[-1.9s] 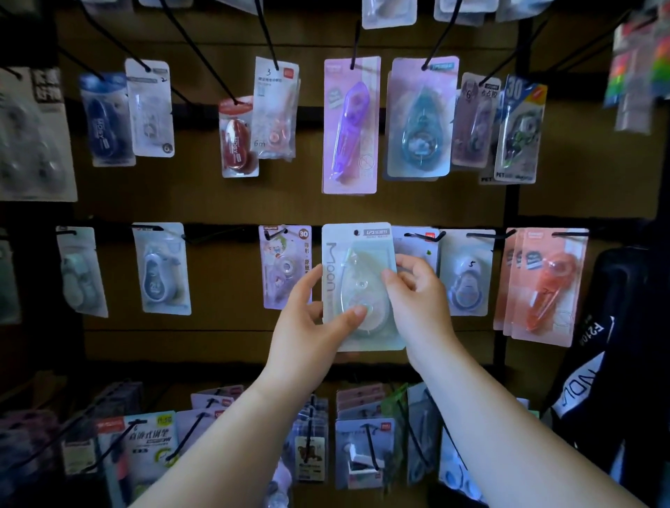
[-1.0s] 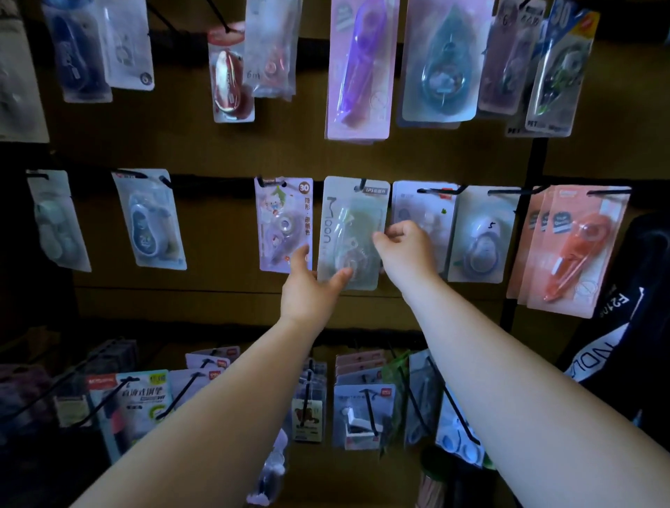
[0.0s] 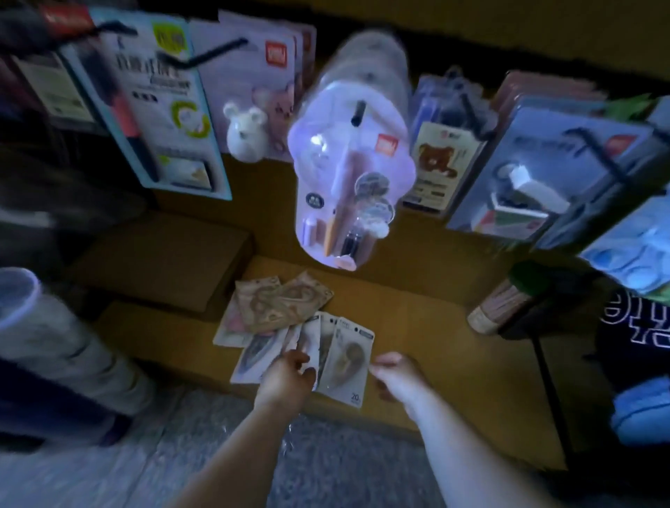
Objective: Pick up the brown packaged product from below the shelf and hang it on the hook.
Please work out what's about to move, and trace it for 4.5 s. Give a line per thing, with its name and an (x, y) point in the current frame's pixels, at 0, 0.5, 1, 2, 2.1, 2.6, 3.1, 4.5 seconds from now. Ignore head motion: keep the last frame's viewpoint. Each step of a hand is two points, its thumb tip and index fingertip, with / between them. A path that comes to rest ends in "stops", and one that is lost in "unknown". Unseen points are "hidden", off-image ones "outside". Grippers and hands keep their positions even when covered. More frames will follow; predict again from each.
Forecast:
brown cat-print correction tape pack: (293, 300) (293, 300) (293, 300) (289, 294) (291, 293) (317, 285) (375, 363) hidden
brown cat-print correction tape pack: (258, 304) (258, 304) (258, 304) (258, 287) (258, 287) (278, 281) (323, 375) hidden
white pack of yellow correction tape: (347, 361) (341, 355) (341, 355) (347, 331) (347, 331) (347, 331) hidden hidden
left hand: (308, 362)/(306, 349) (310, 369)/(299, 349) (255, 320)/(250, 317) (267, 308)/(251, 309) (268, 309)/(252, 309) (287, 315)/(282, 309) (333, 411)/(319, 391) unknown
right hand: (368, 364)/(368, 363) (347, 360)/(351, 365) (342, 334)/(366, 324) (301, 333)/(282, 317) (299, 326)/(282, 312) (310, 298)/(303, 293) (358, 360)/(350, 358) unknown

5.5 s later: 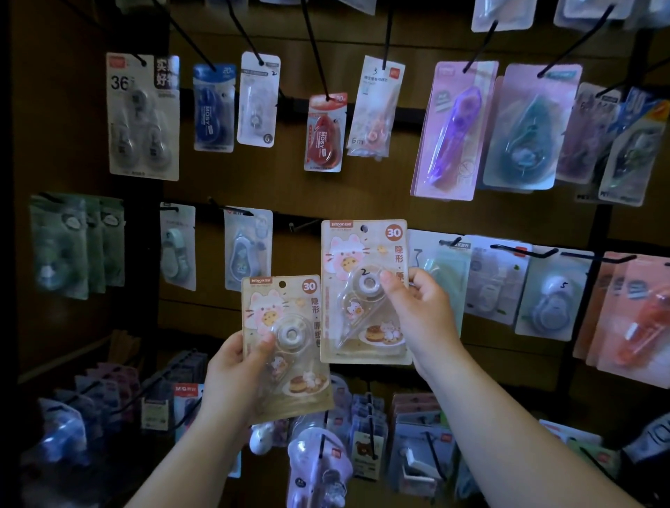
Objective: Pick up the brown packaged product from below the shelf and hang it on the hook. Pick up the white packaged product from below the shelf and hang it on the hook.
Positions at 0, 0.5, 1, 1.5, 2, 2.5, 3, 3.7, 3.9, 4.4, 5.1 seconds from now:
brown cat-print correction tape pack: (365, 292) (367, 292) (360, 277) (361, 267) (366, 232) hidden hidden hidden hidden hidden hidden
brown cat-print correction tape pack: (286, 347) (283, 346) (272, 346) (284, 338) (331, 321) (368, 294) (363, 294) (363, 274) (358, 272) (363, 278) (363, 278)
left hand: (270, 326)/(277, 326) (268, 327)/(272, 323) (259, 330)/(265, 327) (273, 324)/(279, 319) (310, 306)/(320, 302) (347, 303)/(329, 288) (346, 300)/(323, 276) (348, 281)/(333, 255) (342, 292)/(321, 266) (266, 456)/(256, 421) outside
right hand: (381, 265)/(381, 269) (383, 268)/(382, 273) (372, 262)/(373, 264) (365, 270)/(376, 265) (361, 248)/(359, 249) (397, 230)/(392, 233) (386, 237)/(381, 242) (384, 240)/(389, 223) (380, 249)/(395, 227) (367, 380)/(353, 360) outside

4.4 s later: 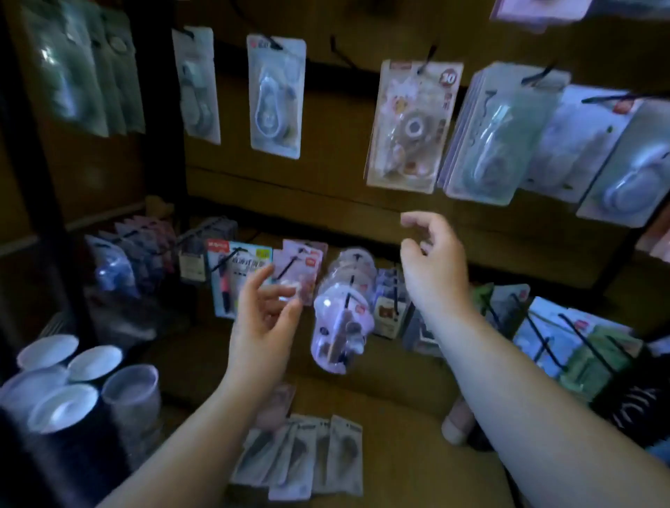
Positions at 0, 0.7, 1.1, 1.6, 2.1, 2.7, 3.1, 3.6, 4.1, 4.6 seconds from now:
white pack of yellow correction tape: (345, 456) (345, 456) (335, 449) (317, 455) (315, 452) (306, 453) (342, 451) (353, 448) (354, 453) (384, 294)
white pack of pink correction tape: (297, 459) (297, 459) (297, 459) (297, 459) (297, 459) (307, 457) (314, 455) (315, 454) (291, 448) (290, 295)
left hand: (295, 294)/(286, 261) (298, 456)/(282, 439) (296, 470)/(275, 445) (293, 472)/(282, 451) (285, 457)/(277, 457) (278, 457)/(276, 448) (280, 460)/(275, 450) (317, 438)/(318, 431) (317, 466)/(315, 426) (323, 321)/(314, 274)
right hand: (403, 237)/(391, 215) (358, 461)/(366, 462) (339, 449)/(347, 462) (299, 439)/(331, 452) (317, 436)/(316, 447) (295, 444)/(315, 438) (333, 445)/(342, 440) (346, 442)/(352, 433) (332, 426)/(345, 402) (356, 271)/(376, 242)

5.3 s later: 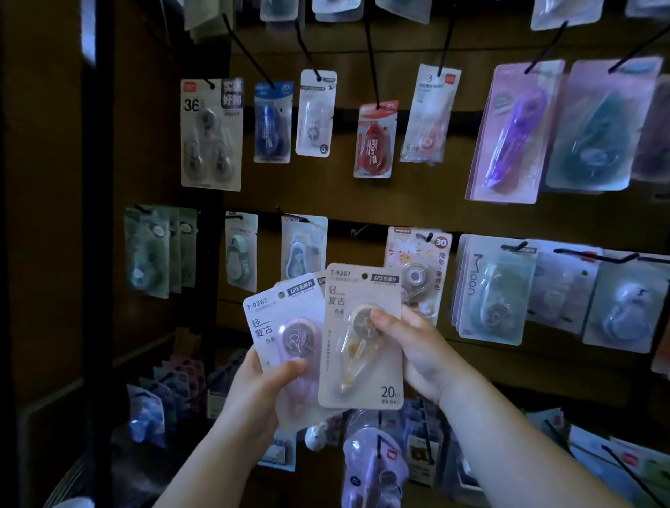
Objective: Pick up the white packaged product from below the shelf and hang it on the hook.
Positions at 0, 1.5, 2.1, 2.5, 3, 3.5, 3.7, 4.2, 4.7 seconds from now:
white pack of yellow correction tape: (361, 336) (359, 264) (359, 265) (365, 260) (365, 260) (365, 260) (365, 260) (365, 260) hidden
white pack of pink correction tape: (290, 354) (266, 341) (271, 350) (308, 358) (339, 347) (361, 284) (357, 283) (363, 298) (351, 291)
white pack of yellow correction tape: hidden (304, 323) (311, 330) (346, 330) (300, 374) (294, 371) (287, 375) (286, 374) (279, 370)
left hand: (307, 367)/(307, 332) (278, 370)/(278, 329) (292, 371)/(280, 336) (319, 384)/(311, 341) (289, 333)/(326, 332) (270, 359)/(288, 349) (264, 360)/(284, 351) (261, 361)/(283, 348) (255, 357)/(276, 344)
right hand: (363, 311)/(357, 300) (357, 248)/(379, 248) (348, 297)/(374, 280) (326, 339)/(341, 324) (360, 325)/(360, 329) (388, 264)/(387, 268) (384, 263)/(379, 263) (393, 276)/(386, 278) (382, 271)/(375, 269)

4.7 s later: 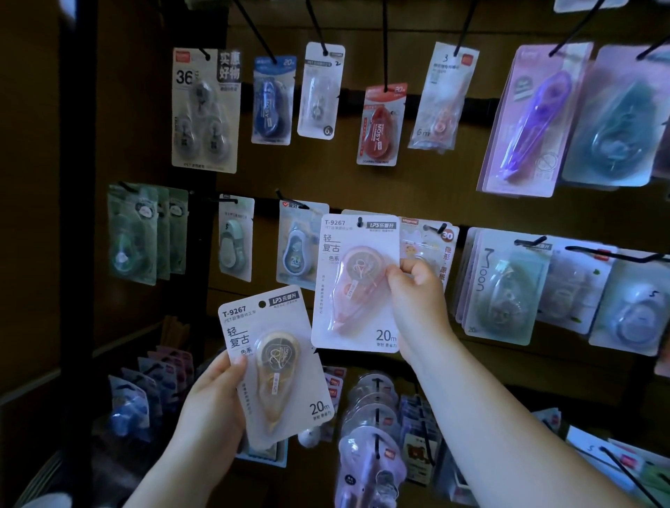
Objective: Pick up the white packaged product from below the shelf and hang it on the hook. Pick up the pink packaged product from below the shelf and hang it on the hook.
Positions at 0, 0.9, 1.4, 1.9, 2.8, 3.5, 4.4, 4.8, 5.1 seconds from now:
white pack of pink correction tape: (356, 283) (361, 257) (374, 218) (374, 218) (374, 218) hidden hidden hidden hidden
white pack of yellow correction tape: (276, 367) (277, 348) (313, 328) (345, 284) (340, 282) (355, 264) (356, 252) stops
left hand: (251, 351)/(273, 338) (254, 327)/(274, 321) (289, 305)/(316, 300) (336, 311)/(333, 299) (329, 304)/(322, 293) (348, 283)/(324, 267) outside outside outside
right hand: (389, 263)/(382, 260) (383, 257)/(387, 251) (333, 246)/(330, 244) (380, 211)/(372, 213) (379, 218)/(370, 219) (376, 223)/(382, 208) (360, 472)/(356, 466) outside outside

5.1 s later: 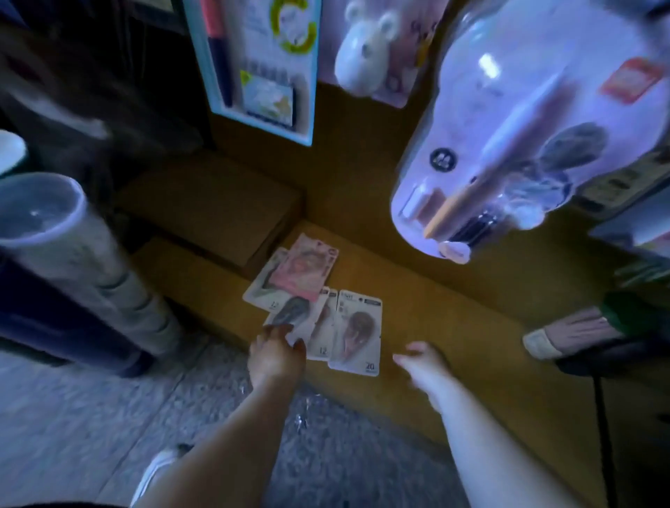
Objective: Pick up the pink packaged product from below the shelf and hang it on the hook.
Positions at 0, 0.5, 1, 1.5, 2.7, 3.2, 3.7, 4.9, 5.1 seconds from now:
white pack of mauve correction tape: (356, 333) (338, 323) (350, 325) (373, 360) (372, 352) hidden hidden hidden hidden
white pack of blue correction tape: (295, 313) (300, 320) (319, 325) (340, 358) (336, 369) (355, 412) hidden hidden hidden
left hand: (296, 336)/(287, 326) (299, 327)/(268, 309) (321, 347)/(287, 314) (336, 376)/(308, 367) (336, 372)/(333, 373) outside/(356, 381) unknown
right hand: (390, 354)/(399, 346) (340, 332)/(363, 332) (336, 325)/(360, 326) (361, 368)/(376, 359) (360, 363)/(364, 353) (417, 397)/(438, 380) unknown

